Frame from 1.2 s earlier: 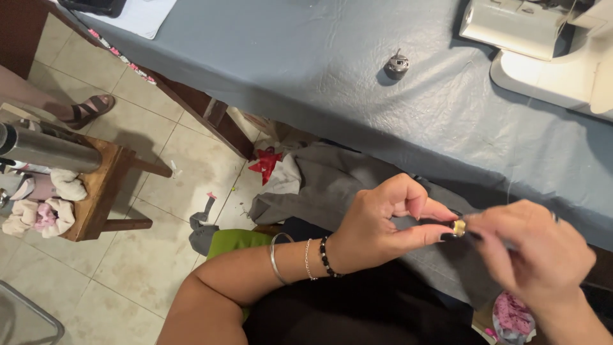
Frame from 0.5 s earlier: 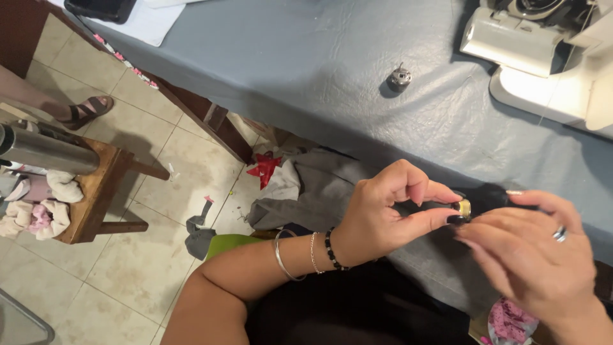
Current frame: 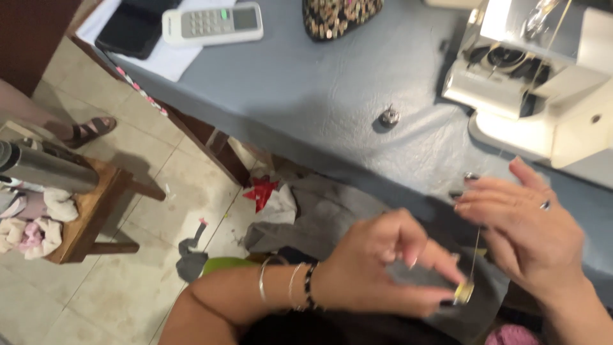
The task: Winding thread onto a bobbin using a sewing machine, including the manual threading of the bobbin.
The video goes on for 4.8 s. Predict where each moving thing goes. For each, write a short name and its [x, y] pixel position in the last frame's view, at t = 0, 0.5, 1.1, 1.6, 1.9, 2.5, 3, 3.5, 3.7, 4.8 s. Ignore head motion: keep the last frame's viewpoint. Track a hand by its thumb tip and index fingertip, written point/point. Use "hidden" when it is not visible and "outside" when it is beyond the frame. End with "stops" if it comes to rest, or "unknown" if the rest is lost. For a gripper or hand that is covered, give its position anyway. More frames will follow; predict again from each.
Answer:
small metal bobbin with yellow thread: [464, 291] [440, 337] [462, 289] [462, 281] [459, 263] [473, 253] [474, 256] [465, 239] [475, 249] [446, 270]
left hand: [450, 296]/[408, 259] [424, 336]/[402, 298] [451, 291]/[420, 269] [450, 283]/[420, 263] [448, 267]/[417, 251] [460, 258]/[422, 239] [460, 263]/[421, 242] [450, 243]/[416, 231] [457, 252]/[418, 235] [428, 271]/[394, 237]
right hand: [481, 222]/[463, 217] [456, 294]/[440, 292] [435, 308]/[436, 307] [465, 272]/[463, 268] [448, 286]/[447, 284] [461, 271]/[460, 267] [487, 227]/[477, 222] [479, 260]/[473, 250] [489, 225]/[480, 219] [471, 222]/[458, 214]

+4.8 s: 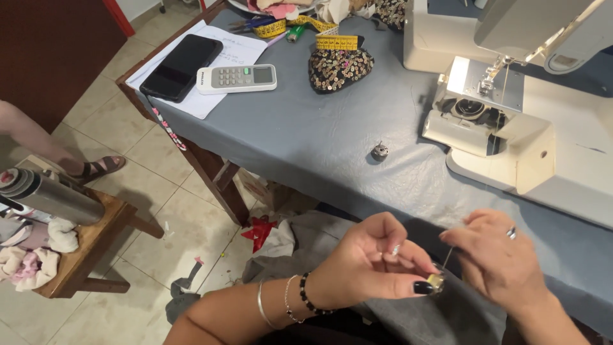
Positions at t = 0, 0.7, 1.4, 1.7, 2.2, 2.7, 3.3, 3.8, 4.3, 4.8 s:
small metal bobbin with yellow thread: [436, 283] [453, 294] [456, 283] [454, 264] [466, 268] [481, 232] [486, 169] [472, 164] [462, 158] [473, 148]
left hand: [420, 285]/[389, 254] [438, 296]/[410, 275] [446, 288]/[412, 270] [444, 269]/[413, 257] [455, 273]/[418, 256] [469, 239]/[434, 226] [472, 177]/[439, 170] [459, 172]/[421, 161] [452, 165]/[420, 158] [464, 153]/[424, 148]
right hand: [458, 246]/[446, 239] [441, 313]/[442, 312] [458, 285]/[455, 284] [457, 296]/[450, 293] [461, 271]/[462, 273] [502, 238]/[496, 237] [494, 217]/[484, 212] [484, 174]/[472, 160] [470, 176]/[474, 167] [474, 170]/[476, 167]

